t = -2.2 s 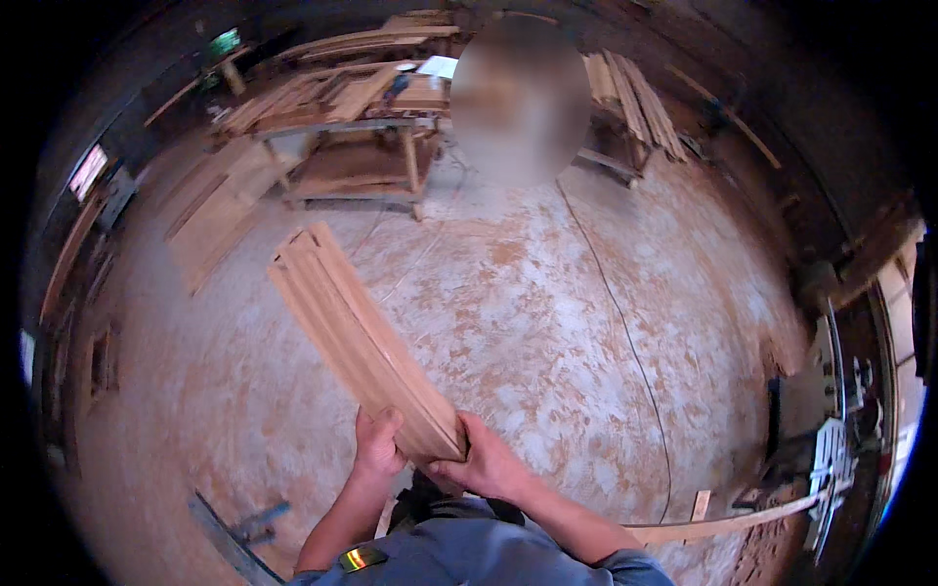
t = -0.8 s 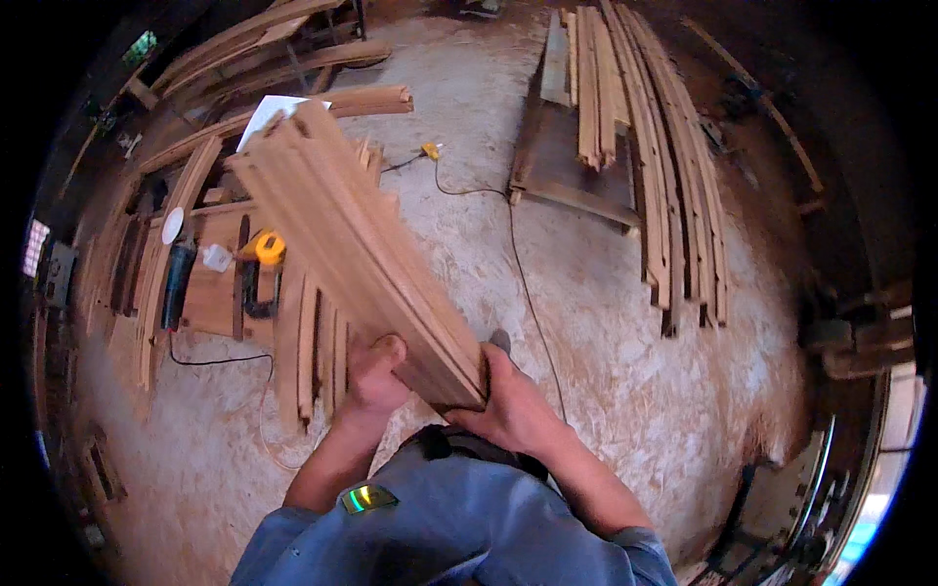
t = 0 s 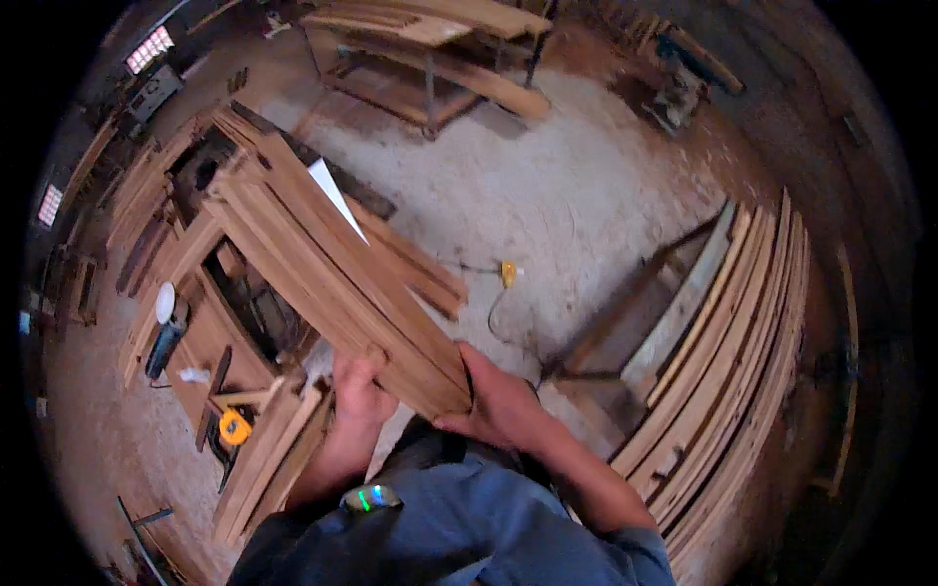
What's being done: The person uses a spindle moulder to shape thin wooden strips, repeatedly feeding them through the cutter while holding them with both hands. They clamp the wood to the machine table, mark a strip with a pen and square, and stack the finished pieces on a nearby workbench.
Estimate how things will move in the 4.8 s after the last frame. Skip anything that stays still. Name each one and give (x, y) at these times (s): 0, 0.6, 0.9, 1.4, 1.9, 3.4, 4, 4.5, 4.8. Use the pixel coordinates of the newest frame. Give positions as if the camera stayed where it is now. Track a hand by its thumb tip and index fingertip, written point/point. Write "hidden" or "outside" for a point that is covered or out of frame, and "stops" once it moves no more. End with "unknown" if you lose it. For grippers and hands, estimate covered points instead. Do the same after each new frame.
bundle of short wooden pieces: (334, 289) (412, 189) (467, 133) (500, 88) (469, 57) stops
bundle of long wooden strips: (366, 18) (366, 18) (366, 18) (366, 18) (366, 18) (371, 13) (375, 17) (391, 20) (406, 18)
left hand: (363, 354)/(367, 314) (476, 154)/(458, 156) (521, 95)/(501, 98) (516, 71)/(499, 68) (474, 37)/(463, 40) (407, 39)/(389, 44) (401, 37)/(393, 41) (404, 38)/(413, 44) (438, 39)/(424, 48)
right hand: (438, 423)/(454, 341) (537, 209)/(511, 182) (557, 146)/(534, 134) (516, 78)/(515, 88) (474, 39)/(476, 50) (407, 24)/(414, 20) (413, 34)/(416, 40) (436, 27)/(432, 42) (453, 36)/(443, 48)

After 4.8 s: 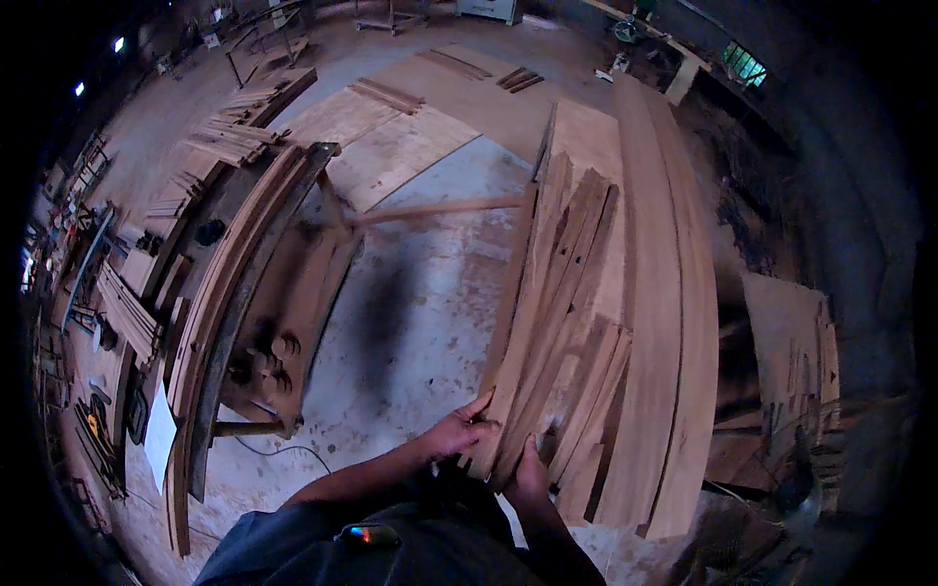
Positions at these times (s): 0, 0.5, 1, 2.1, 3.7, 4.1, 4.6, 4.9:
bundle of long wooden strips: (545, 315) (462, 365) (474, 399) (484, 413) (164, 562) (120, 533) (123, 550) (113, 542)
left hand: (495, 425)/(493, 392) (391, 476)/(401, 436) (367, 553)/(352, 493) (400, 573)/(387, 523) outside outside (148, 552)/(153, 550) (128, 537)/(132, 535)
right hand: (533, 435)/(505, 426) (406, 500)/(399, 488) (399, 540)/(386, 529) (525, 404)/(491, 393) (160, 506)/(156, 513) (131, 495)/(125, 501) (124, 517)/(116, 507) (104, 495)/(98, 488)

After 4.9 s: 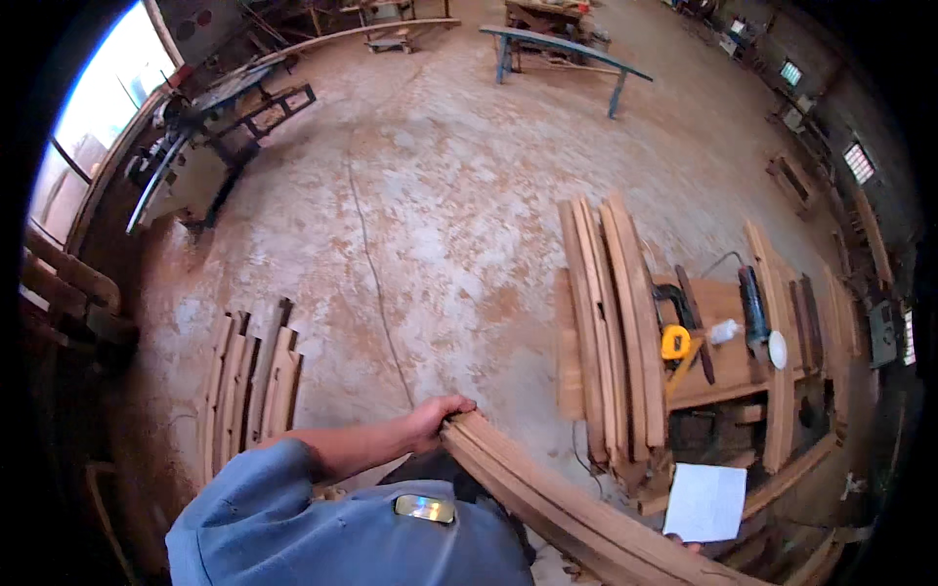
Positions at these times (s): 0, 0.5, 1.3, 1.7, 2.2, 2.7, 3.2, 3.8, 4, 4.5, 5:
bundle of long wooden strips: (601, 536) (610, 375) (582, 169) (588, 102) (563, 55) (513, 23) (456, 36) (363, 67) (350, 71) (303, 90) (279, 118)
left hand: (467, 409)/(479, 418) (392, 281)/(407, 288) (380, 128)/(389, 132) (424, 83)/(434, 87) (446, 33)/(451, 36) (440, 24)/(443, 26) (430, 32)/(432, 34) (412, 44)/(408, 50) (401, 34)/(398, 40) (365, 27)/(363, 35) (344, 54)/(343, 60)
right hand: (702, 518)/(698, 493) (618, 250)/(596, 227) (559, 77)/(543, 71) (564, 37)/(552, 34) (556, 10)/(546, 8) outside (441, 2)/(435, 6) (364, 13)/(359, 15) (347, 19)/(343, 20) (296, 38)/(296, 39) (267, 63)/(268, 65)

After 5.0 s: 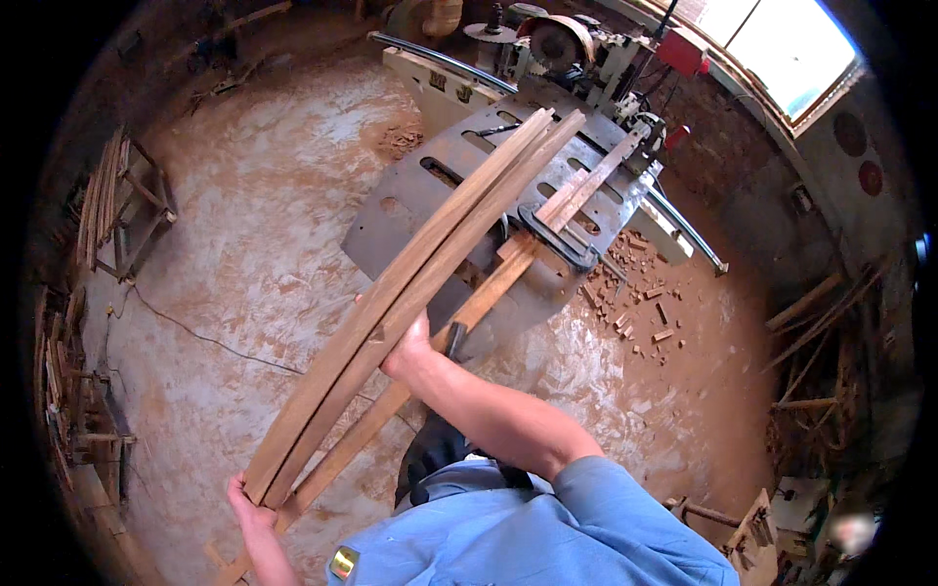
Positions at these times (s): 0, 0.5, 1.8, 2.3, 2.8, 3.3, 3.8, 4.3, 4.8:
bundle of long wooden strips: (391, 300) (360, 279) (375, 268) (389, 249) (403, 235) (496, 157) stops
single long grooved wooden strip: hidden hidden (391, 273) (390, 258) (388, 245) (427, 51) (507, 224) (442, 228) (455, 246)
left hand: (237, 472)/(251, 465) (208, 435)/(223, 436) (220, 417)/(241, 425) (223, 411)/(241, 417) (213, 422)/(234, 430) (275, 292)/(241, 254) (443, 309)/(418, 282) (492, 218)/(470, 201) (459, 232)/(452, 209)
right hand: (418, 284)/(374, 288) (371, 279)/(338, 280) (374, 278)/(375, 275) (379, 252)/(364, 244) (359, 239)/(355, 226) outside (529, 218)/(492, 237) (601, 173)/(580, 177) (556, 177)/(530, 187)

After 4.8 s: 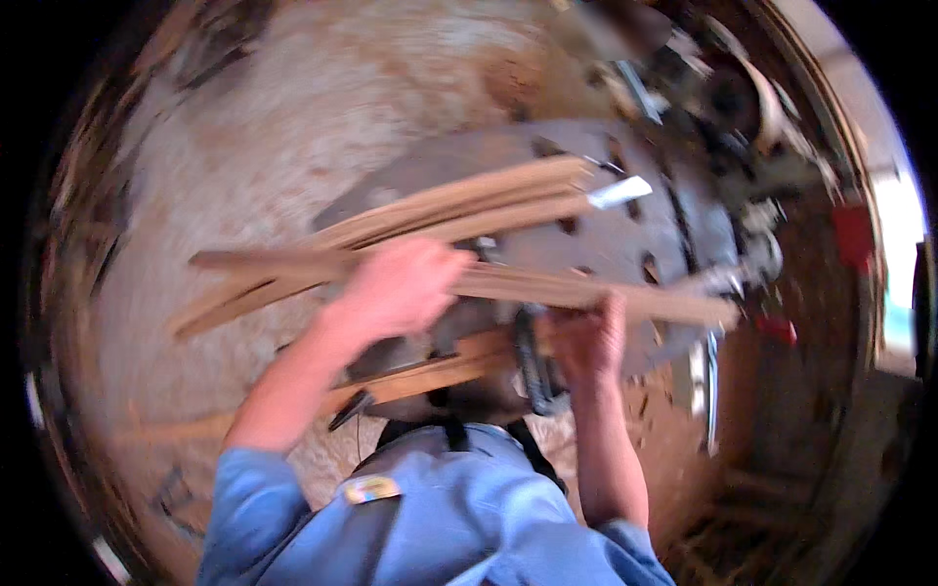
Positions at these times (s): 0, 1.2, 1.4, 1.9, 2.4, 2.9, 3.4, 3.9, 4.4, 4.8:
single long grooved wooden strip: (462, 278) (505, 295) (505, 295) (505, 295) (497, 275) (506, 285) (512, 287) stops
black marker pen: (605, 166) (671, 170) (748, 278) (694, 445) (700, 431) (699, 409) (696, 389) (690, 393) stops
steel try square: (619, 192) (619, 192) (619, 192) (623, 178) (654, 291) (653, 300) (660, 308) stops
left hand: (451, 298)/(463, 261) (472, 294)/(486, 256) (592, 229)/(598, 210) (621, 184)/(612, 173) (648, 298)/(648, 287) (642, 309)/(647, 293) (647, 312)/(653, 301) (648, 306)/(660, 298) (651, 316)/(662, 305) (650, 313)/(660, 305)
right hand: (620, 295)/(585, 279) (669, 190)/(666, 186) (727, 281)/(719, 279) (664, 433)/(667, 430) (676, 417)/(674, 411) (687, 388)/(670, 385) (675, 378)/(659, 379) (669, 383)/(654, 386) (671, 381)/(657, 385) (689, 382)/(666, 379)

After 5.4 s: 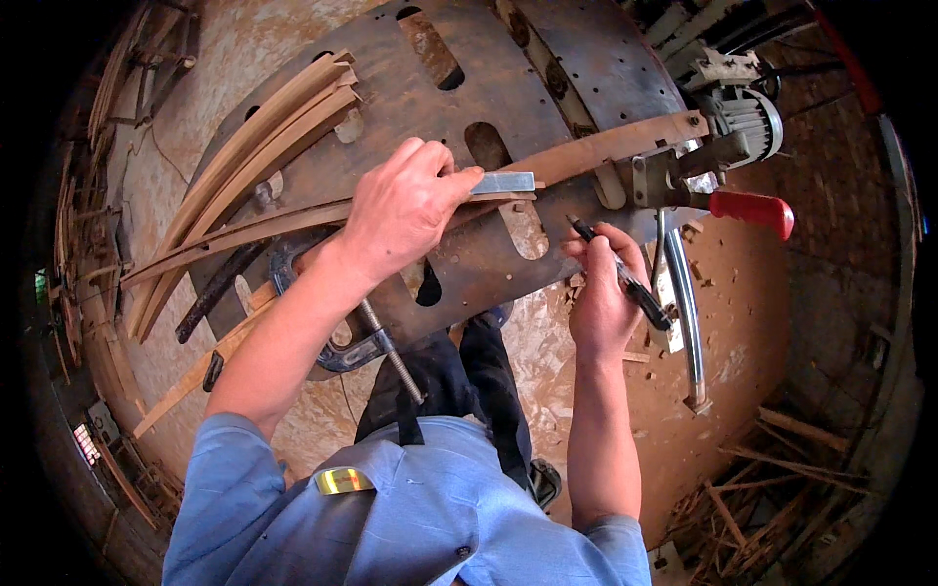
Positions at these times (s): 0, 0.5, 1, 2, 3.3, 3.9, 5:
black marker pen: (621, 274) (608, 238) (604, 233) (598, 238) (592, 240) (599, 240) (592, 223)
steel try square: (500, 183) (499, 179) (500, 184) (500, 184) (502, 185) (476, 190) (469, 174)
left hand: (456, 194)/(479, 174) (458, 190)/(477, 172) (459, 195)/(479, 177) (455, 200)/(478, 178) (460, 198)/(478, 180) (452, 208)/(458, 166) (438, 198)/(446, 159)
right hand: (596, 238)/(590, 225) (579, 200)/(570, 188) (575, 200)/(566, 190) (568, 207)/(560, 192) (552, 209)/(555, 194) (565, 208)/(561, 192) (555, 193)/(554, 181)

